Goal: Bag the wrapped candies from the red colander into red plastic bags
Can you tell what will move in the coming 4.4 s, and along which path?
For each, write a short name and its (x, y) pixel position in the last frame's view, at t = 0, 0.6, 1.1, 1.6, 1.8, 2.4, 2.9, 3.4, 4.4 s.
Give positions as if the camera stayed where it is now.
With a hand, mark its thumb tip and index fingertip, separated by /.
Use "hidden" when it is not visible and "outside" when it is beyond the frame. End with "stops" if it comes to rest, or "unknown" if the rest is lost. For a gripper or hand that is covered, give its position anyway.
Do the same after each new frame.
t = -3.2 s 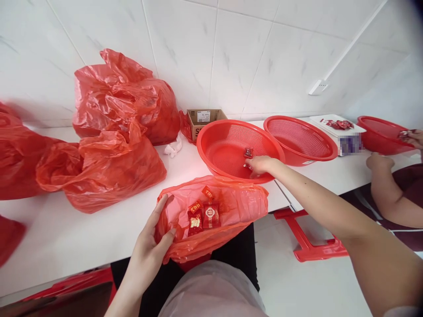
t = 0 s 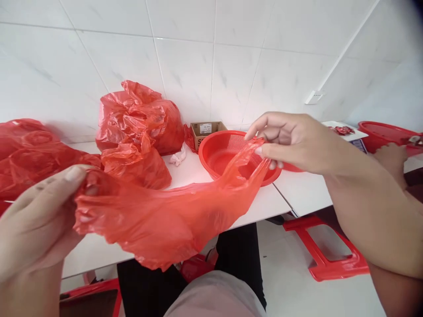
red plastic bag: (173, 216) (190, 203) (181, 230) (177, 215) (185, 208) (188, 202) (187, 222) (183, 220) (172, 222)
right hand: (252, 152)/(245, 145) (239, 150)/(232, 146) (181, 172)/(165, 159) (189, 183)/(183, 179) (187, 170)/(177, 164) (202, 150)/(206, 158) (164, 185)/(177, 191) (188, 177)/(185, 170) (181, 205)/(180, 203)

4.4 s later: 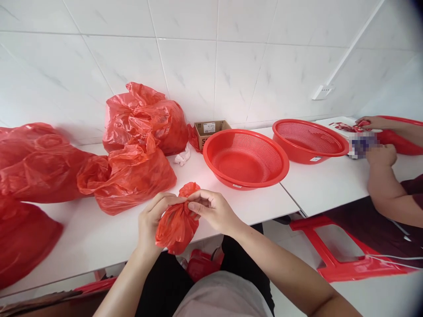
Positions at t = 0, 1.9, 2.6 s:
left hand: (180, 208)/(185, 203) (98, 169)/(84, 151) (145, 183)/(144, 185)
right hand: (187, 206)/(186, 203) (211, 217)/(210, 221) (224, 209)/(223, 211)

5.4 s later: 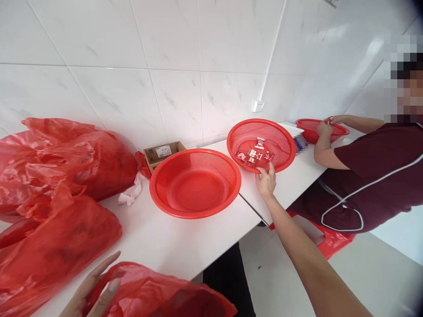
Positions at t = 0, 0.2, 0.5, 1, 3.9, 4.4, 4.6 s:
red plastic bag: hidden (171, 293) (189, 284) (217, 268) (146, 277) (138, 280) (139, 278)
red plastic colander: (195, 182) (195, 182) (195, 182) (209, 174) (236, 149) stops
red plastic colander: (261, 146) (263, 147) (267, 150) (284, 159) (192, 185) stops
flat red candy packet: hidden hidden hidden hidden (174, 188) (150, 253) (154, 250)
right hand: (258, 175)/(256, 169) (258, 176)/(256, 170) (268, 175)/(266, 171) (288, 175)/(289, 171) (175, 183)/(168, 188) (161, 259)/(151, 254) (187, 198)/(182, 192)

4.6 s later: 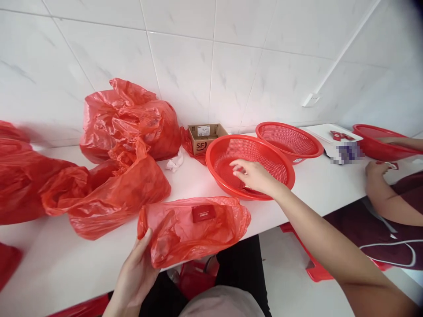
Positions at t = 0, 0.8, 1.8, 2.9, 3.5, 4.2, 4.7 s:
red plastic bag: (192, 229) (189, 231) (184, 233) (182, 228) (188, 229) (184, 232) (184, 231)
flat red candy packet: (203, 212) (202, 215) (198, 218) (195, 216) (194, 218) hidden hidden
red-orange printed snack packet: hidden (233, 181) (181, 237) (182, 234) (183, 235) hidden hidden
small red and gold candy: hidden hidden (240, 162) (205, 213) (205, 215) (203, 216) (202, 216)
bunch of red and white candy packets: hidden hidden (257, 181) (256, 180) (223, 201) (177, 227) (175, 226)
right hand: (235, 177)/(229, 170) (236, 174)/(224, 167) (240, 165)/(236, 161) (254, 189)/(250, 179) (233, 208)/(223, 197) (202, 209)/(195, 208) (247, 193)/(236, 176)

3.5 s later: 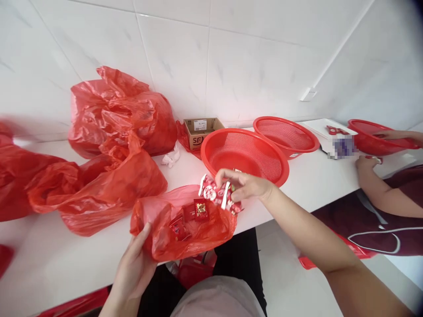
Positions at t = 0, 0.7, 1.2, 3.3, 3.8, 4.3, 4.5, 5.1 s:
red plastic bag: (184, 223) (180, 226) (180, 226) (160, 246) (195, 255) (181, 300) (176, 267) (187, 218)
bunch of red and white candy packets: (219, 195) (173, 221) (170, 220) hidden hidden hidden hidden hidden
left hand: (154, 223)/(156, 209) (144, 227)/(147, 212) (147, 230)/(147, 214) unknown
right hand: (229, 202)/(219, 191) (198, 203)/(192, 202) (243, 187)/(232, 170) (236, 224)/(231, 219) (287, 197)/(272, 179) (175, 234)/(122, 191) (193, 199)/(175, 177) (188, 183)/(175, 175)

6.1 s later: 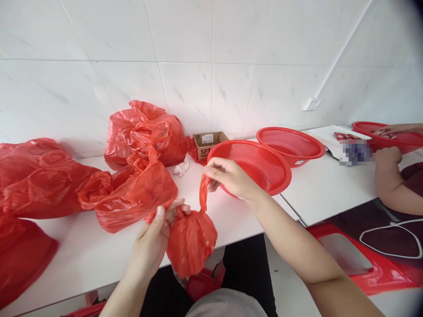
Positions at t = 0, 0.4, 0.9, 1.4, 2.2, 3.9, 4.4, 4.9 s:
red plastic bag: (192, 238) (192, 242) (197, 225) (191, 234) (189, 233) hidden hidden hidden
left hand: (167, 208)/(184, 205) (192, 214)/(200, 215) (191, 220)/(191, 216) (192, 220)/(190, 217) (181, 211)/(181, 213) unknown
right hand: (201, 170)/(208, 178) (188, 198)/(190, 201) (203, 220)/(205, 217) (197, 224)/(199, 216) (199, 229)/(200, 222) (203, 229)/(202, 232) (218, 227)/(209, 225) (292, 163)/(298, 156)

